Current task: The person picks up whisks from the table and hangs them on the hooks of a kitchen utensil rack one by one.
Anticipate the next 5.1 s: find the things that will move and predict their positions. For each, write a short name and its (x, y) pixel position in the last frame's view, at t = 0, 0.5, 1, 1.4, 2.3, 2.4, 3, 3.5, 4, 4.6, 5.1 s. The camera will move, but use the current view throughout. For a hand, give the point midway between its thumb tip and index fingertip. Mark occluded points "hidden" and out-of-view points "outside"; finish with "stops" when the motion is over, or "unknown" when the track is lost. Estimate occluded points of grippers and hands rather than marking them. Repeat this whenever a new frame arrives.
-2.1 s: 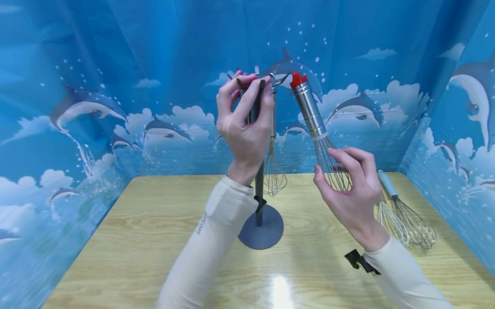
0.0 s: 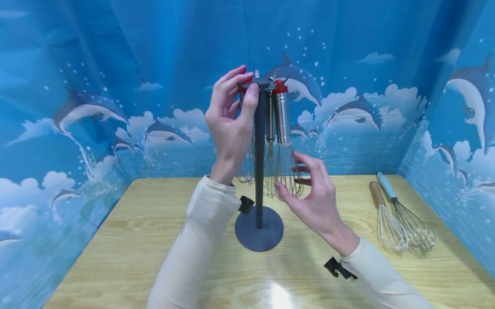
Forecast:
steel whisk with red cap: (284, 140) (282, 140) (280, 141) (271, 132) stops
wooden-handled whisk: (385, 215) (385, 215) (385, 215) (385, 215) (385, 215) (385, 215) (385, 215) (381, 212) (376, 209) (383, 209) (374, 210)
left hand: (252, 81) (254, 84) (254, 84) (256, 85) (259, 82) (261, 82) (260, 86) stops
right hand: (285, 170) (282, 171) (282, 172) (287, 171) (323, 169) (328, 170) (357, 197) (369, 199) (365, 210) (375, 224) (369, 215)

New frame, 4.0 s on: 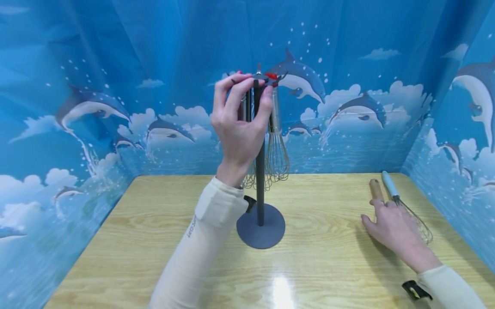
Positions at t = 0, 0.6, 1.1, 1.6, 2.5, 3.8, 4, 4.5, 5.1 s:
wooden-handled whisk: (381, 208) (387, 209) (379, 209) (378, 208) (370, 182) (345, 152) (339, 146) (327, 135) (316, 126)
right hand: (368, 209) (378, 223) (372, 213) (371, 205) (368, 192) (348, 167) (342, 162) (330, 154) (320, 145)

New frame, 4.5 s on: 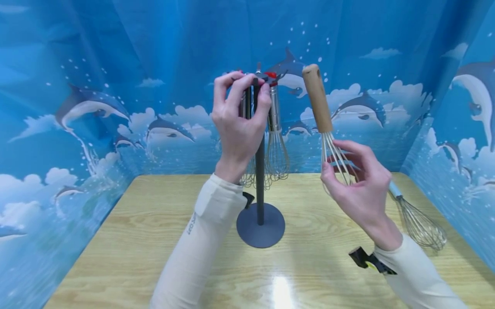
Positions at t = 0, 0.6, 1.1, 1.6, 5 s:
wooden-handled whisk: (326, 134) (315, 125) (309, 125) (302, 127) (293, 119)
light blue-handled whisk: (409, 209) (409, 209) (409, 209) (409, 209) (398, 190)
right hand: (330, 154) (320, 145) (313, 145) (302, 132) (395, 178)

